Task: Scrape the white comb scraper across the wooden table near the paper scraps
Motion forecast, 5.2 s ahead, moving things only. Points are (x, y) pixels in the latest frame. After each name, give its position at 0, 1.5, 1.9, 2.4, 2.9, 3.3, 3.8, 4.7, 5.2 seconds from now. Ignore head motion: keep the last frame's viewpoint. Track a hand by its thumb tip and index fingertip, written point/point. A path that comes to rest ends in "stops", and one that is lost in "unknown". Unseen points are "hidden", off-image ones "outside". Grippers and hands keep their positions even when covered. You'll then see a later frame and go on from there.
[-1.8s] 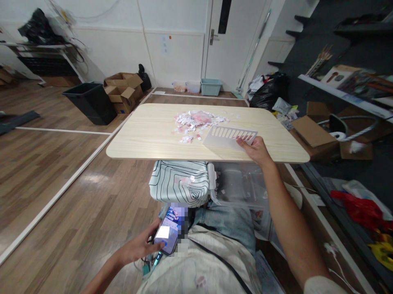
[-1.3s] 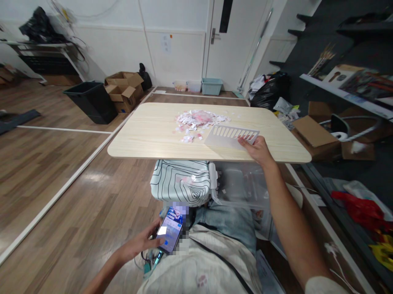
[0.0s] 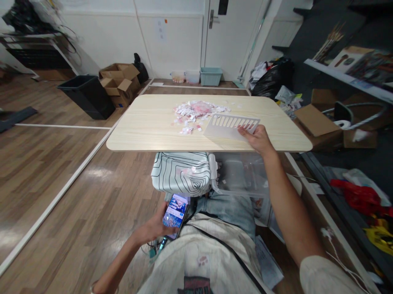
left hand: (178, 229)/(176, 205) (167, 231)/(173, 210) (167, 231)/(173, 211) (167, 232)/(173, 211) (168, 227)/(173, 212) (177, 218)/(171, 211) (181, 212)/(175, 207) (168, 242)/(175, 209) (170, 239)/(175, 209)

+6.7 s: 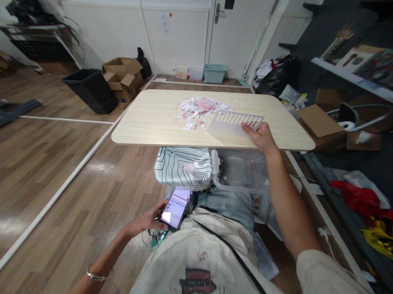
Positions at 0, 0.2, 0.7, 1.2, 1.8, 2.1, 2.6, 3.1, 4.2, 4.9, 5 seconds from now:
left hand: (166, 227)/(174, 203) (163, 224)/(173, 205) (164, 225)/(172, 208) (168, 216)/(172, 209) (175, 217)/(176, 204) (173, 214)/(177, 202) (170, 206)/(170, 208) (144, 140)/(143, 144) (163, 116)/(163, 114) (163, 117)/(163, 114) unknown
right hand: (241, 125)/(240, 127) (241, 125)/(240, 127) (241, 125)/(241, 127) (240, 125)/(240, 127) (240, 125)/(241, 128) (240, 125)/(241, 128) (241, 125)/(241, 129) (235, 133)/(234, 135) (236, 130)/(236, 133) stops

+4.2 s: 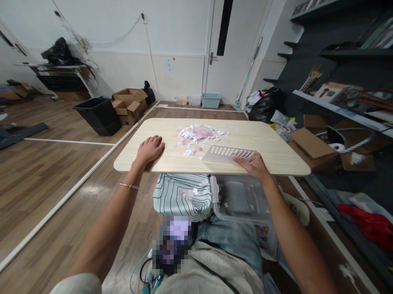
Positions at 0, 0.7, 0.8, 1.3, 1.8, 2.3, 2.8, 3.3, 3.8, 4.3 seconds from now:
white comb scraper: (228, 155) (230, 154) (230, 154) (234, 156) (243, 155) (246, 164) (236, 165) (248, 169) stops
right hand: (232, 158)/(232, 159) (233, 155)/(235, 158) (233, 156)/(234, 159) (238, 158)/(239, 158) (244, 157)/(243, 154) (253, 163)/(250, 163) (240, 165)/(236, 162) (256, 165)/(250, 166) (258, 165)/(254, 167) (254, 161)/(251, 164)

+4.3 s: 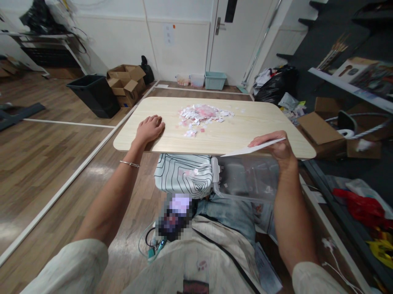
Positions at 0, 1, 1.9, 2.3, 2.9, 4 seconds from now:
left hand: (163, 123)/(163, 119) (163, 156)/(158, 138) (163, 233)/(164, 224) (164, 226)/(165, 221) (170, 222)/(174, 213) (170, 215)/(172, 216)
right hand: (260, 142)/(256, 146) (250, 144)/(249, 143) stops

